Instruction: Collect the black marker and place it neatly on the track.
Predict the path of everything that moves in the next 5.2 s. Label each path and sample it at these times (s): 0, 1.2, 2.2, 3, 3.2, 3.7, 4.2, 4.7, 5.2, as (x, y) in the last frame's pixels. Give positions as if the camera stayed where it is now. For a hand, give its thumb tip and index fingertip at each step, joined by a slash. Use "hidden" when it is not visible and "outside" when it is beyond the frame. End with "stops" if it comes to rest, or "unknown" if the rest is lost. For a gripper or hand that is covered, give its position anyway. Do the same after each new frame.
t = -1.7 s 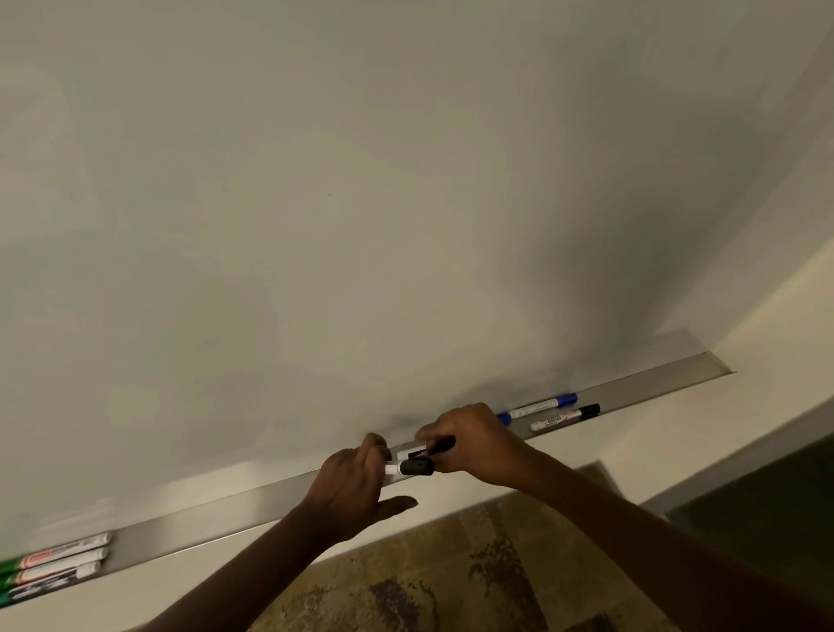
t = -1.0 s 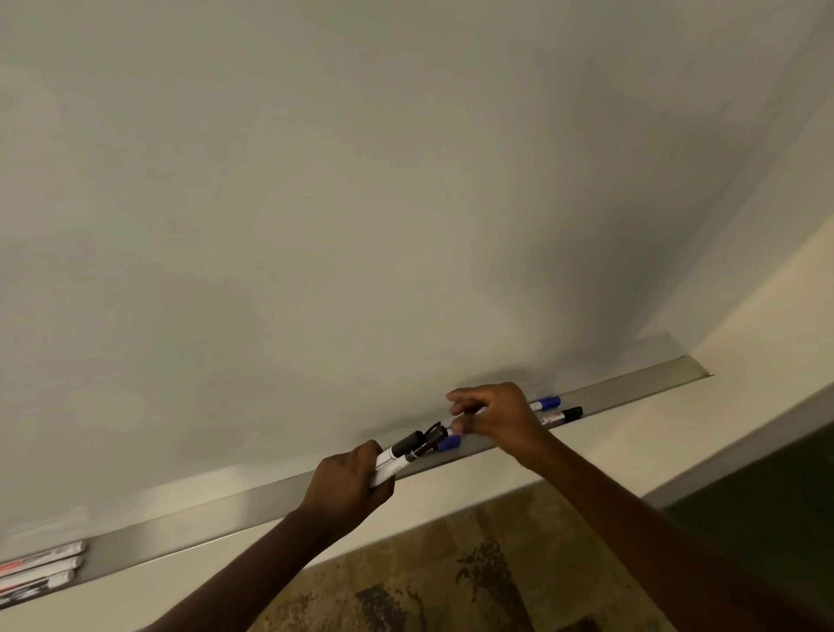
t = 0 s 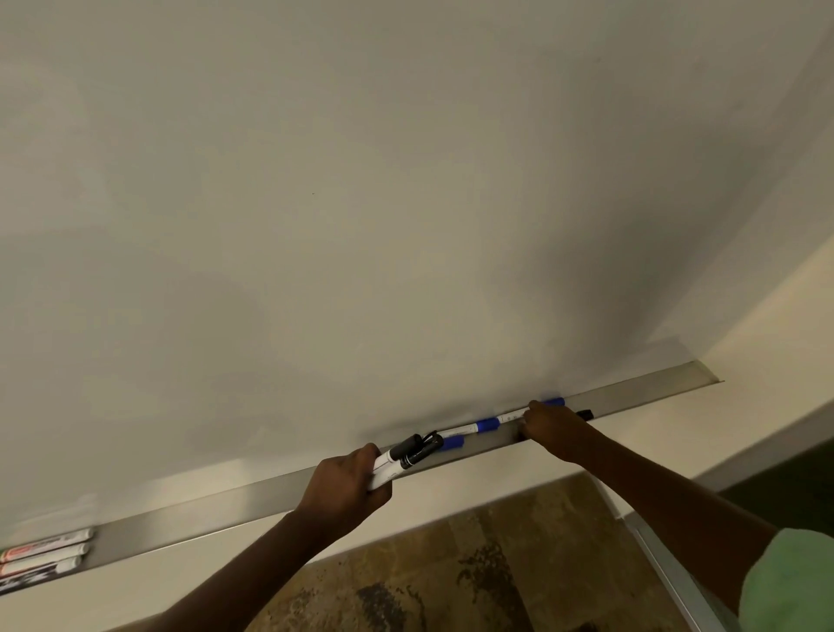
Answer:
black-capped white marker: (391, 455) (377, 424) (319, 437) (157, 519) (100, 534) (117, 554) (146, 544) (150, 544) (154, 541)
black-capped white marker: (405, 461) (394, 414) (328, 418) (164, 503) (111, 517) (117, 538) (141, 530) (147, 532) (155, 527)
black-capped white marker: (558, 424) (441, 435) (337, 421) (150, 509) (95, 524) (85, 533) (125, 521) (131, 524) (144, 516)
left hand: (382, 483)/(375, 468) (411, 444)/(392, 441) (346, 445)/(351, 430) (173, 511)/(178, 490) (132, 527)/(161, 511) (33, 533)/(40, 533) (63, 568)/(61, 542) (105, 613)/(121, 555) (112, 611)/(122, 545)
right hand: (544, 437)/(531, 424) (469, 470)/(458, 459) (343, 475)/(335, 464) (192, 543)/(170, 551) (139, 564)/(108, 565) (138, 560)/(144, 558) (168, 533)/(180, 522) (164, 539)/(185, 522) (190, 500)/(198, 501)

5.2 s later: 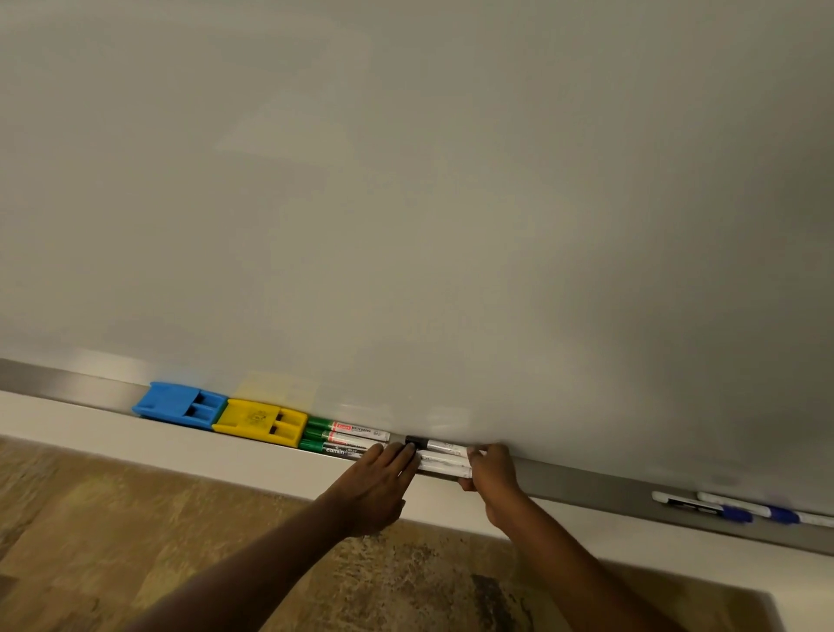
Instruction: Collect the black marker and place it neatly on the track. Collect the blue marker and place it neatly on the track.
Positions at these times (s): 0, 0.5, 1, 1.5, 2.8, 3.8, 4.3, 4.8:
blue-capped marker with black label: (702, 507) (702, 507) (702, 507) (702, 507) (698, 507) (678, 503) (667, 497) (656, 498)
left hand: (401, 511)/(411, 460) (396, 513)/(409, 460) (388, 508)/(402, 459) (403, 497)/(413, 454) (552, 512)/(554, 481) (702, 520)/(676, 484) (692, 504)/(681, 495) (679, 504)/(660, 499)
right hand: (470, 449)/(472, 452) (456, 449)/(463, 465) (454, 453)/(460, 463) (464, 450)/(489, 466) (695, 525)/(684, 499) (715, 520)/(697, 508) (709, 506)/(703, 513) (729, 501)/(735, 498)

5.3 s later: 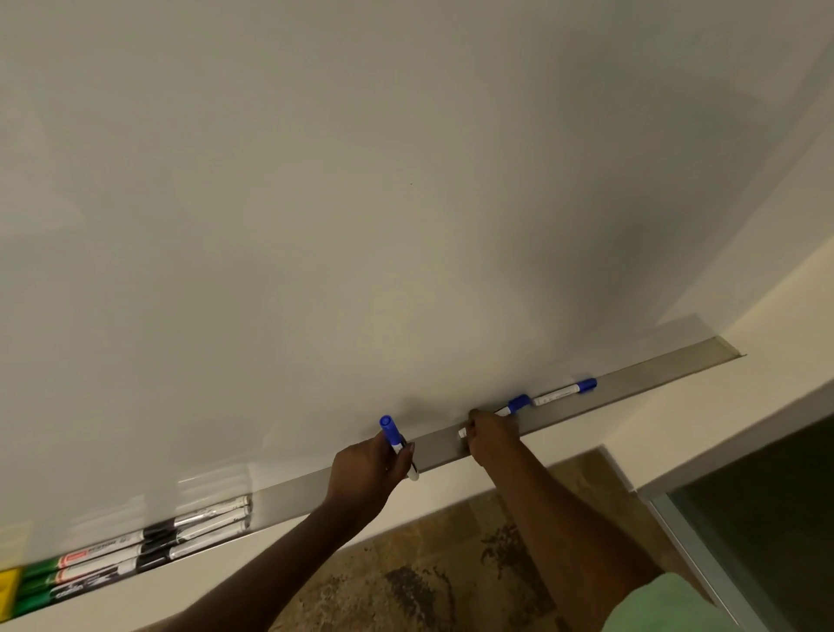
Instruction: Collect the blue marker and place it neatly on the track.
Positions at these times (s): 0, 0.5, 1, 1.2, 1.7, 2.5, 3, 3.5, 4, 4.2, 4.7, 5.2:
blue-capped marker with black label: (400, 448) (406, 441) (413, 447) (413, 443) (404, 418) (404, 418) (389, 429) (357, 448) (312, 475) (293, 485) (273, 509) (268, 504)
blue-capped marker with black label: (495, 416) (462, 424) (420, 430) (417, 426) (408, 403) (409, 402) (397, 412) (359, 420) (320, 449) (310, 456) (286, 473) (298, 476)
blue-capped white marker: (566, 391) (566, 391) (566, 391) (566, 391) (571, 391) (550, 393) (437, 393) (373, 409) (341, 430) (326, 449) (300, 509) (297, 505)
left hand: (407, 444)/(395, 448) (412, 435)/(410, 438) (421, 440)/(415, 448) (419, 434)/(409, 450) (409, 410)/(402, 417) (411, 412)/(401, 418) (402, 421)/(397, 427) (367, 430)/(369, 438) (332, 449)/(326, 454) (290, 448)/(270, 440) (243, 477)/(242, 479) (243, 481)/(253, 489)
right hand: (474, 413)/(476, 414) (436, 456)/(449, 452) (423, 459)/(418, 460) (454, 419)/(446, 441) (529, 394)/(539, 398) (523, 421)/(520, 428) (447, 433)/(440, 425) (395, 439)/(376, 429) (355, 471)/(346, 463) (343, 483)/(335, 477) (322, 494)/(307, 492) (315, 491)/(305, 488)

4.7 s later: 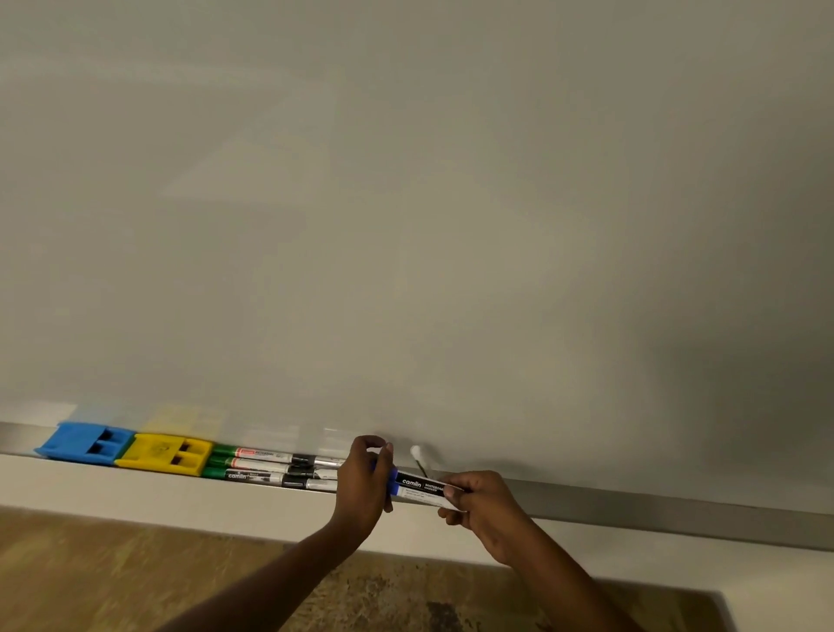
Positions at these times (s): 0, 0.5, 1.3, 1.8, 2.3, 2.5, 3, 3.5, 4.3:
blue-capped marker with black label: (420, 485) (409, 481) (465, 499) (461, 490) (431, 472) (421, 471) (426, 483) (417, 485) (412, 484)
blue-capped marker with black label: (420, 460) (423, 467) (428, 477) (416, 473) (402, 470) (405, 462) (410, 479) (415, 495) (411, 496)
blue-capped white marker: (420, 496) (404, 490) (459, 505) (455, 495) (427, 481) (415, 480) (427, 472) (416, 471) (406, 470)
left hand: (388, 447)/(386, 448) (380, 451)/(383, 461) (417, 488)/(414, 475) (414, 482)/(417, 468) (418, 480)/(424, 477) (415, 475)/(419, 475) (364, 468)/(371, 455) (385, 499)/(388, 483) (376, 490)/(380, 484)
right hand: (444, 493)/(433, 485) (430, 487)/(424, 481) (488, 510)/(480, 501) (480, 512)/(471, 500) (449, 490)/(438, 480) (440, 483)/(430, 474) (452, 489)/(445, 479) (443, 485)/(439, 472) (438, 508)/(445, 485)

